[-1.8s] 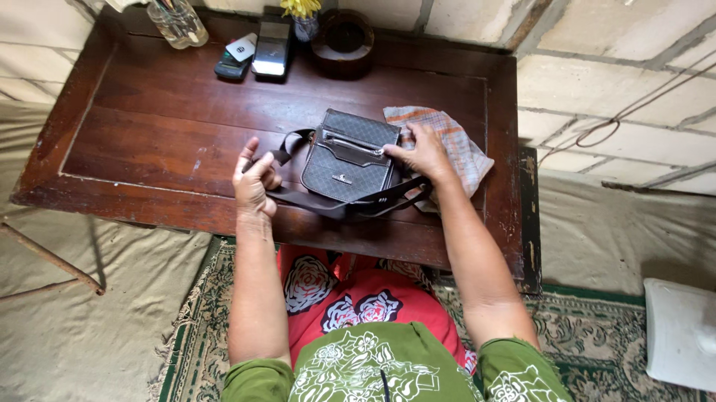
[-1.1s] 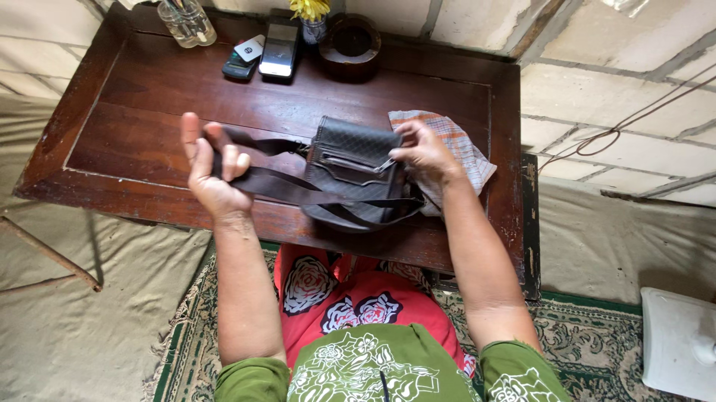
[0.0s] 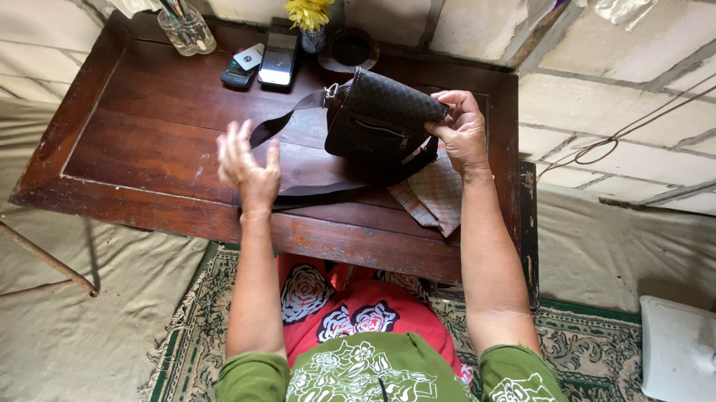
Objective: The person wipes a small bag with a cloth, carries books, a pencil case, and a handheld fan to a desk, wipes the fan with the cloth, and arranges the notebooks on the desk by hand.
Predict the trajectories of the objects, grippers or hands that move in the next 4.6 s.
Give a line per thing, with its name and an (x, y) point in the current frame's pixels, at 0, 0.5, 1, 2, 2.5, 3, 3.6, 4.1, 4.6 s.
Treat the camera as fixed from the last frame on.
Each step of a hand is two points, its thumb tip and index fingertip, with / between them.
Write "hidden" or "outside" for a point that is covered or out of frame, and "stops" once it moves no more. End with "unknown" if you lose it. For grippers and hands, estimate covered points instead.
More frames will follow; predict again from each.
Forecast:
small dark shoulder bag: (383, 117) (384, 122) (375, 123) (363, 143) (364, 146) (365, 144) (371, 145) (381, 151) (387, 152)
left hand: (277, 143)/(239, 123) (314, 119)/(316, 120) (284, 107)/(275, 111) (292, 165)/(295, 148) (344, 207)/(318, 147) (353, 191)/(335, 161) (344, 161)/(323, 146) (355, 208)/(315, 150) (340, 187)/(333, 184)
right hand: (425, 125)/(440, 99) (427, 126)/(441, 100) (414, 126)/(423, 115) (400, 160)/(404, 132) (405, 145)/(409, 140) (421, 139)/(423, 129) (402, 158)/(415, 126) (419, 141)/(435, 113) (418, 157)/(438, 123)

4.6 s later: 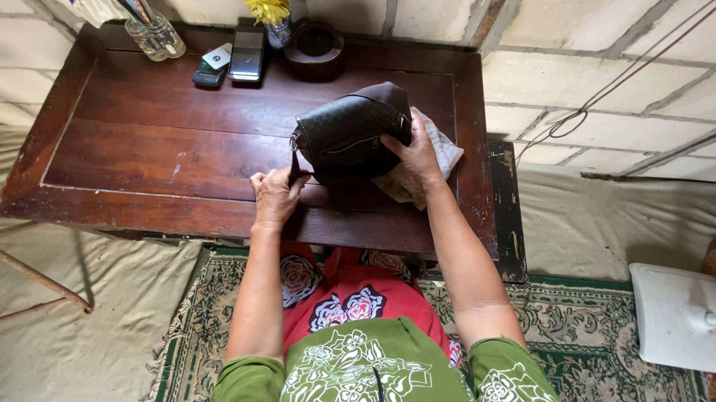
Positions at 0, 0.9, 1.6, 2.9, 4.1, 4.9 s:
small dark shoulder bag: (351, 136) (331, 109) (343, 80) (396, 62) (393, 41) (393, 41)
left hand: (309, 175)/(302, 172) (289, 131)/(286, 126) (299, 95)/(296, 93) (360, 68)/(355, 65) (224, 67)/(215, 56) outside
right hand: (380, 138)/(398, 104) (367, 134)/(380, 101) (375, 103)/(392, 80) (422, 82)/(441, 63) (283, 56)/(288, 41) (57, 199)/(49, 191)

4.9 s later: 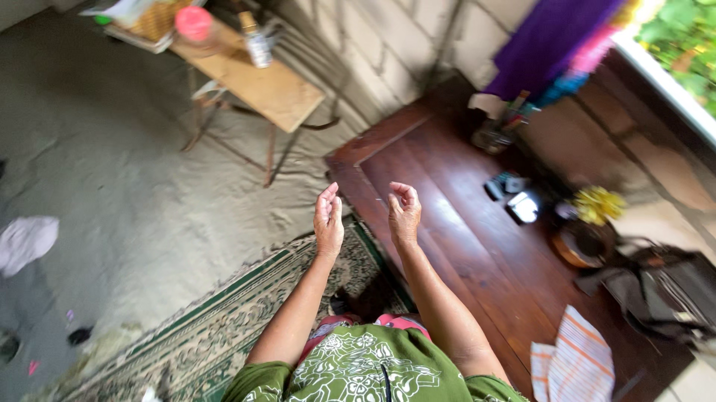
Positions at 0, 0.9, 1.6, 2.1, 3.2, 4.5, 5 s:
blue book with house illustration: hidden hidden outside outside outside (139, 1) outside
left hand: (337, 198)/(334, 186) (221, 174)/(219, 164) (127, 110)/(129, 104) (103, 70)/(103, 63) (84, 18)/(80, 11) (145, 20)/(140, 8) (136, 5)/outside
right hand: (391, 196)/(392, 187) (275, 151)/(276, 144) (179, 91)/(177, 82) (163, 58)/(162, 51) (160, 16)/(168, 13) (176, 30)/(183, 25) (177, 30)/(188, 25)

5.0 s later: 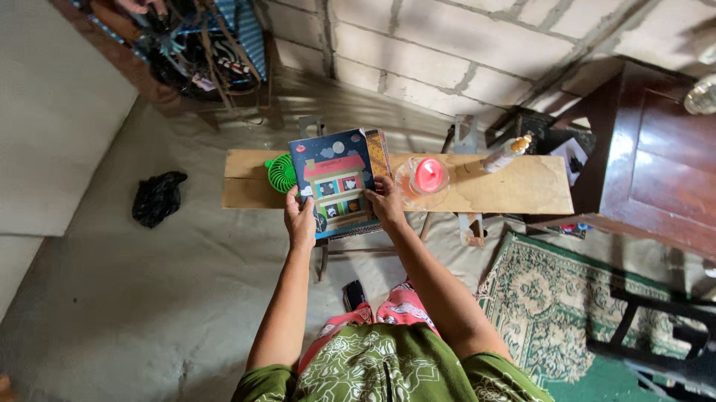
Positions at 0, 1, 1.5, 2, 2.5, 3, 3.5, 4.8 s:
blue book with house illustration: (335, 184) (470, 194) (561, 237) (644, 244) (680, 220) (685, 202) (693, 189) (678, 192)
left hand: (312, 198)/(302, 185) (430, 198)/(428, 182) (515, 229)/(516, 214) (594, 229)/(597, 213) (634, 205)/(639, 188) (644, 193)/(641, 175) (673, 185)/(663, 166) (598, 191)/(596, 180)
right hand: (366, 191)/(370, 179) (491, 219)/(500, 206) (583, 268)/(598, 258) (663, 281)/(678, 275) (689, 255)/(705, 251) (702, 230)/(715, 226) (703, 212)/(715, 207) (658, 208)/(656, 202)

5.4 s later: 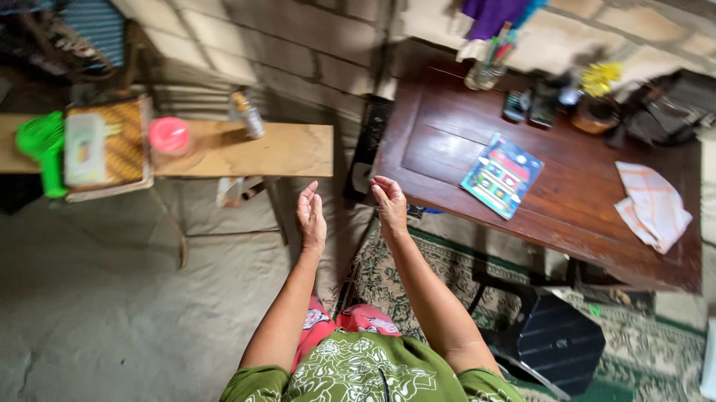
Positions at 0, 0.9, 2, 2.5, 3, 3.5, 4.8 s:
stack of batik notebooks with clear pencil case: (107, 147) (107, 147) (107, 147) (109, 144) (108, 150) (106, 152) (91, 139)
left hand: (316, 195)/(316, 183) (127, 236)/(121, 224) (126, 182)/(108, 178) (135, 171)/(114, 161) (137, 174)/(110, 162) (139, 176)/(105, 170) (109, 168)/(97, 162)
right hand: (374, 185)/(375, 178) (196, 203)/(199, 192) (182, 175)/(195, 163) (173, 181)/(192, 166) (176, 188)/(192, 170) (172, 187)/(189, 170) (164, 182)/(176, 172)

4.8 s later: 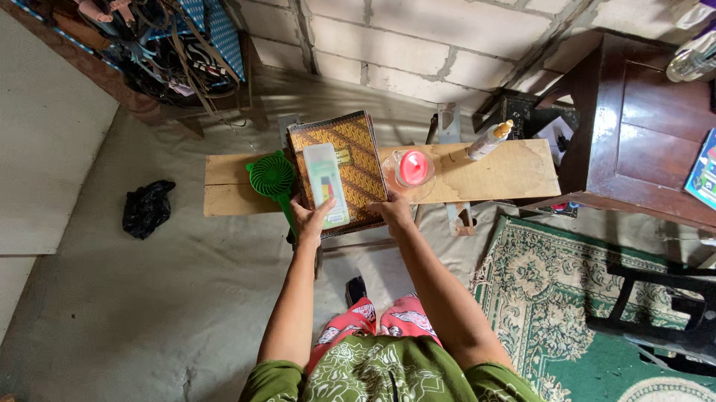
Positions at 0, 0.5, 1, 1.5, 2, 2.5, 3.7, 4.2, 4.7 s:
stack of batik notebooks with clear pencil case: (338, 173) (344, 163) (338, 173) (342, 190) (347, 193) (344, 193) (340, 183) (363, 177) (483, 205)
left hand: (333, 199)/(301, 192) (335, 195)/(307, 179) (329, 198)/(292, 191) (335, 209)/(299, 202) (339, 210)/(302, 204) (337, 207)/(301, 203) (330, 205)/(297, 199) (345, 199)/(306, 190) (423, 208)/(380, 186)
right hand: (368, 206)/(373, 194) (374, 200)/(376, 180) (367, 204)/(367, 185) (370, 218)/(374, 202) (370, 221)/(375, 209) (365, 222)/(370, 211) (366, 220)/(367, 193) (382, 216)/(383, 187) (452, 235)/(461, 201)

